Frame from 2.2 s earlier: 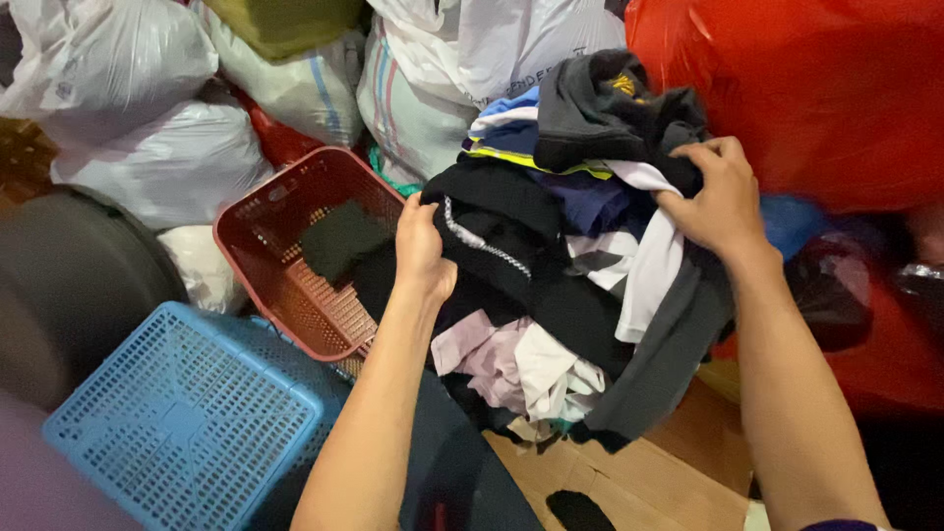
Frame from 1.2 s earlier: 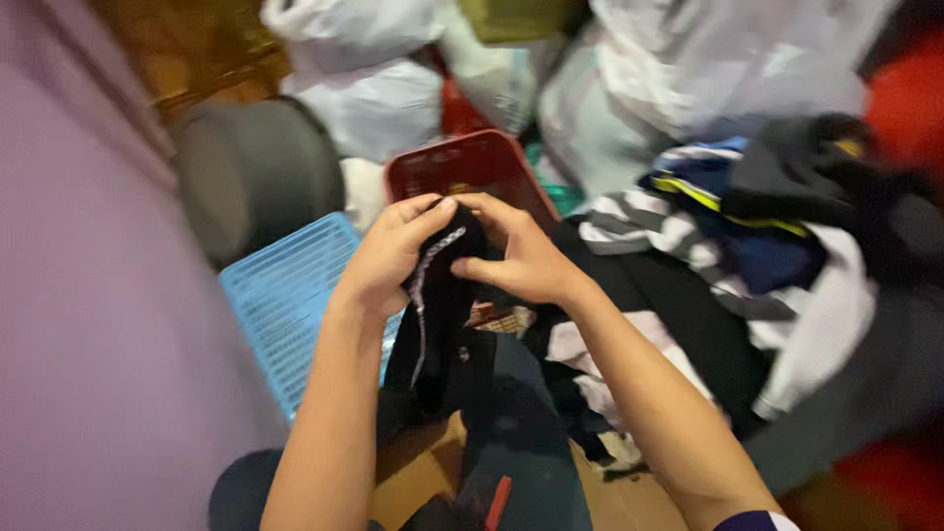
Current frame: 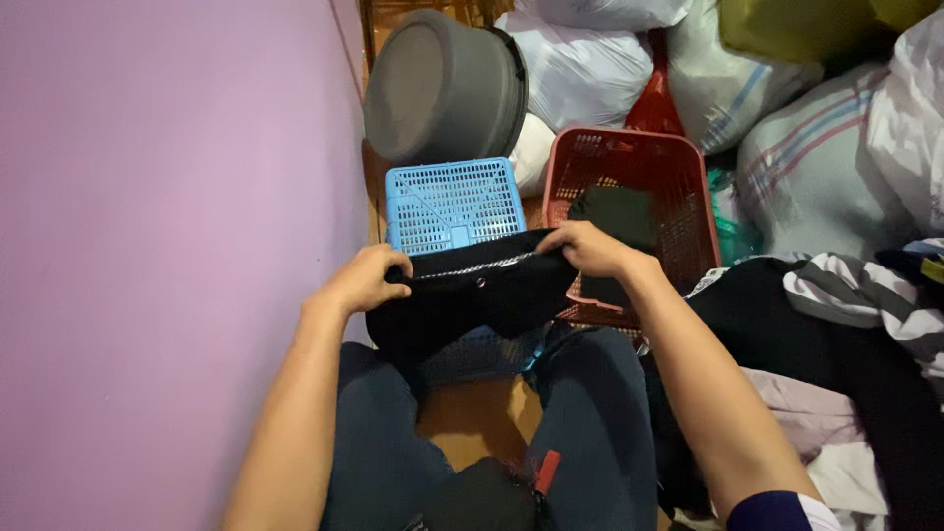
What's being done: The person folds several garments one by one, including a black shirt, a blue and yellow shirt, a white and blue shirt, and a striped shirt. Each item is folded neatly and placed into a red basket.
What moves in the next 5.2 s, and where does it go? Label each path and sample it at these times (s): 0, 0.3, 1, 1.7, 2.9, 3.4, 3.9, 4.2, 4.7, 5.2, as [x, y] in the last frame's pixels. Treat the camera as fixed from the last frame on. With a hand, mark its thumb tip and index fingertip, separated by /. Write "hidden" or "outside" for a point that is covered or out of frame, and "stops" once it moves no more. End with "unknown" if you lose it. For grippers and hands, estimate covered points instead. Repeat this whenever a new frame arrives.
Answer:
black shorts: [472, 295] [474, 292] [485, 279] [487, 271] [448, 248] [456, 260] [462, 258] [463, 257] [459, 259] [455, 256]
left hand: [407, 293]/[407, 275] [396, 276]/[400, 265] [395, 273]/[394, 258] [380, 254]/[381, 232] [400, 307]/[393, 306] [409, 324]/[391, 319] [421, 275]/[406, 273] [421, 265]/[413, 275] [422, 261]/[395, 269] [420, 259]/[392, 258]
right hand: [567, 252]/[540, 248] [568, 266]/[582, 246] [585, 234]/[582, 222] [599, 231]/[590, 212] [472, 292]/[502, 284] [498, 307]/[516, 288] [519, 301]/[535, 294] [526, 302]/[539, 298] [518, 249]/[532, 252] [502, 247]/[520, 205]

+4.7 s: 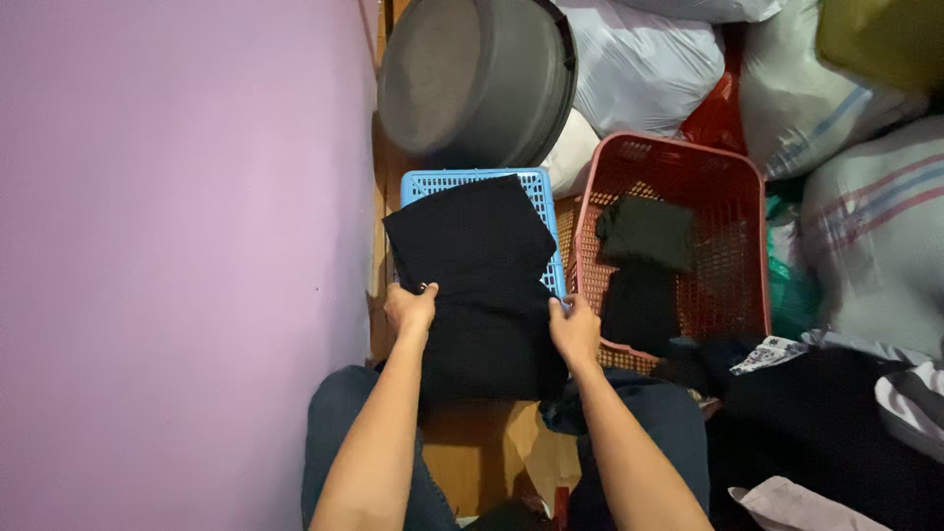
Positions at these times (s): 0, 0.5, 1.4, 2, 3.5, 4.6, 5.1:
black shorts: [479, 288] [475, 284] [491, 239] [478, 285] [485, 293] [508, 307] [500, 313]
left hand: [437, 285]/[404, 288] [434, 283]/[402, 276] [428, 227]/[420, 215] [429, 309]/[407, 306] [444, 323]/[424, 307] [487, 289]/[469, 253] [460, 306]/[451, 296]
right hand: [550, 288]/[564, 290] [531, 280]/[557, 232] [580, 212]/[592, 213] [553, 308]/[560, 295] [456, 366]/[453, 316] [507, 327]/[519, 301] [506, 361]/[508, 326]

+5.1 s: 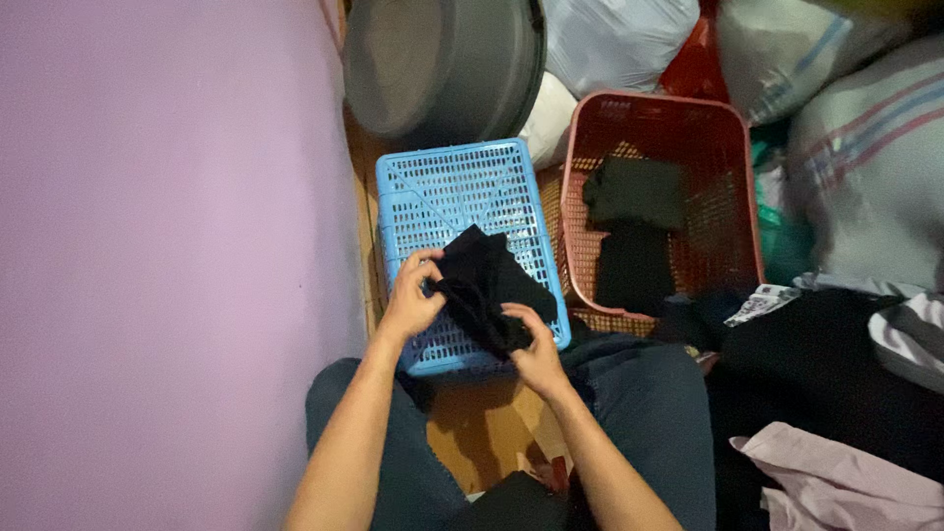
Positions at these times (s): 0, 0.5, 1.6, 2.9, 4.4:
black shorts: [490, 291] [501, 295] [493, 313] [632, 281] [675, 248]
left hand: [448, 288]/[439, 279] [473, 281]/[460, 264] [471, 312]/[466, 297] [636, 242]/[628, 222] [688, 243]/[699, 219]
right hand: [500, 338]/[498, 303] [507, 324]/[519, 295] [538, 312]/[542, 305] [675, 264]/[671, 269] [694, 241]/[711, 220]

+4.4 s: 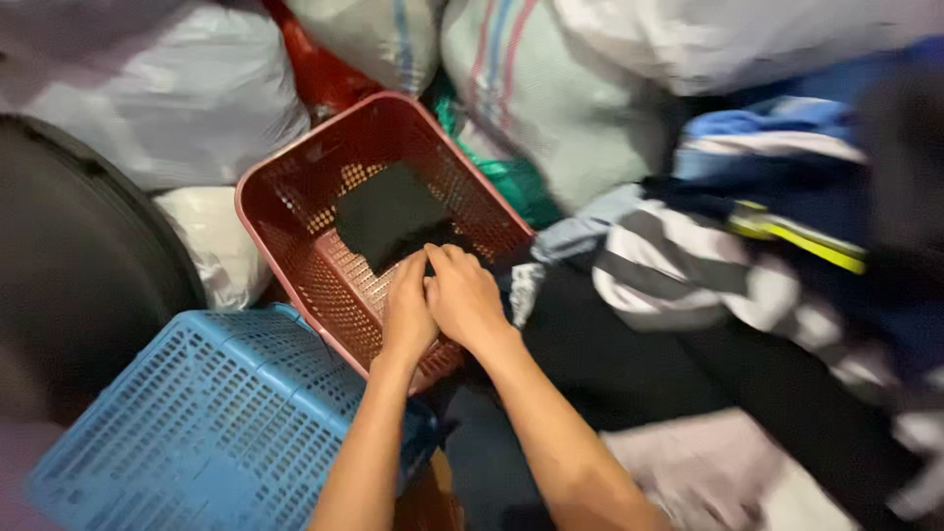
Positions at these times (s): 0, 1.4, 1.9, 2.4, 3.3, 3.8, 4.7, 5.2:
black shorts: [450, 251] [441, 275] stops
navy and neon yellow shirt: [797, 236] [797, 236] [756, 269] [715, 427] [571, 468] outside outside outside
left hand: [432, 281]/[425, 249] [767, 340]/[765, 314] [768, 310]/[753, 314] [753, 447]/[731, 397] outside/[458, 528] outside outside outside
right hand: [431, 283]/[431, 249] outside [888, 461]/[875, 448] [879, 383]/[933, 335] [772, 380]/[725, 383] [432, 408]/[401, 415] outside outside

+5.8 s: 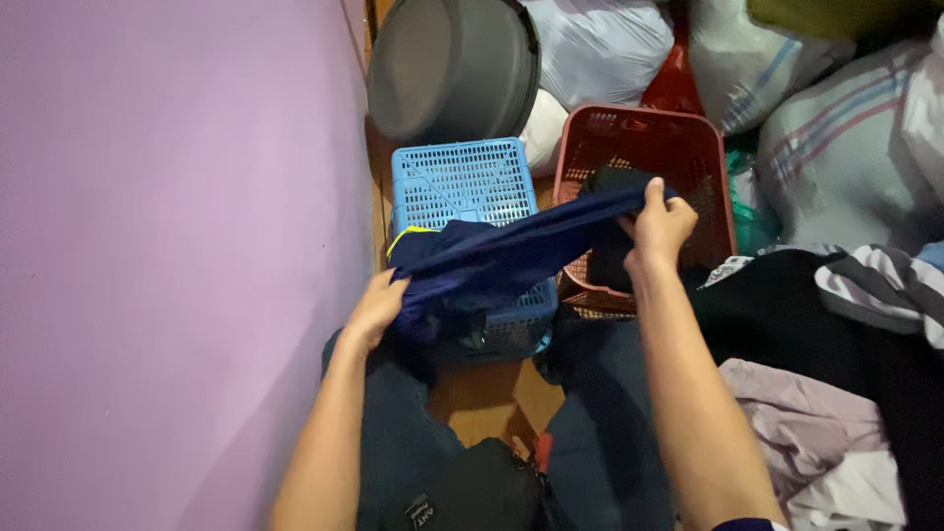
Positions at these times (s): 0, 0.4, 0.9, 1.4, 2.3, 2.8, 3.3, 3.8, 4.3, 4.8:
navy and neon yellow shirt: [494, 265] [506, 242] [519, 202] [590, 105] [474, 223] [477, 228] [480, 226] [464, 213] [462, 209] [474, 226]
left hand: [412, 273]/[421, 270] [367, 224]/[363, 216] [424, 118]/[438, 113] outside [434, 310]/[445, 276] [420, 280]/[418, 279] [387, 259]/[389, 277] [376, 240]/[354, 235] [421, 257]/[424, 246] [438, 292]/[449, 274]
right hand: [659, 177]/[643, 200] [690, 163]/[700, 194] [668, 172]/[687, 158] [780, 253]/[784, 221] [434, 301]/[438, 298] [562, 282]/[553, 283] [610, 244]/[604, 239] [514, 237]/[499, 216] [522, 253]/[515, 242] [522, 289]/[522, 280]

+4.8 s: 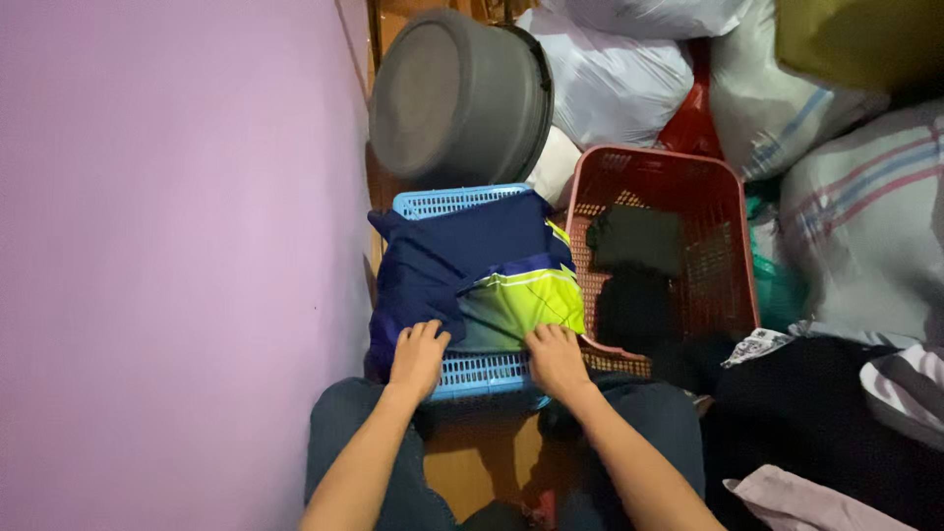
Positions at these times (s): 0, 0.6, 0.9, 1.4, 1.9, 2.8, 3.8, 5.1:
left hand: [439, 351]/[451, 330] [419, 261]/[426, 237] [415, 251]/[424, 217] [392, 226]/[394, 220] [379, 300]/[383, 294] [492, 330]/[476, 292] [445, 322]/[442, 313] [451, 288]/[433, 277]
right hand: [529, 352]/[530, 340] [511, 291]/[508, 272] [493, 234]/[471, 200] [528, 225]/[519, 211] [563, 278]/[560, 275] [567, 278]/[548, 297] [471, 328]/[467, 309] [483, 298]/[489, 283]

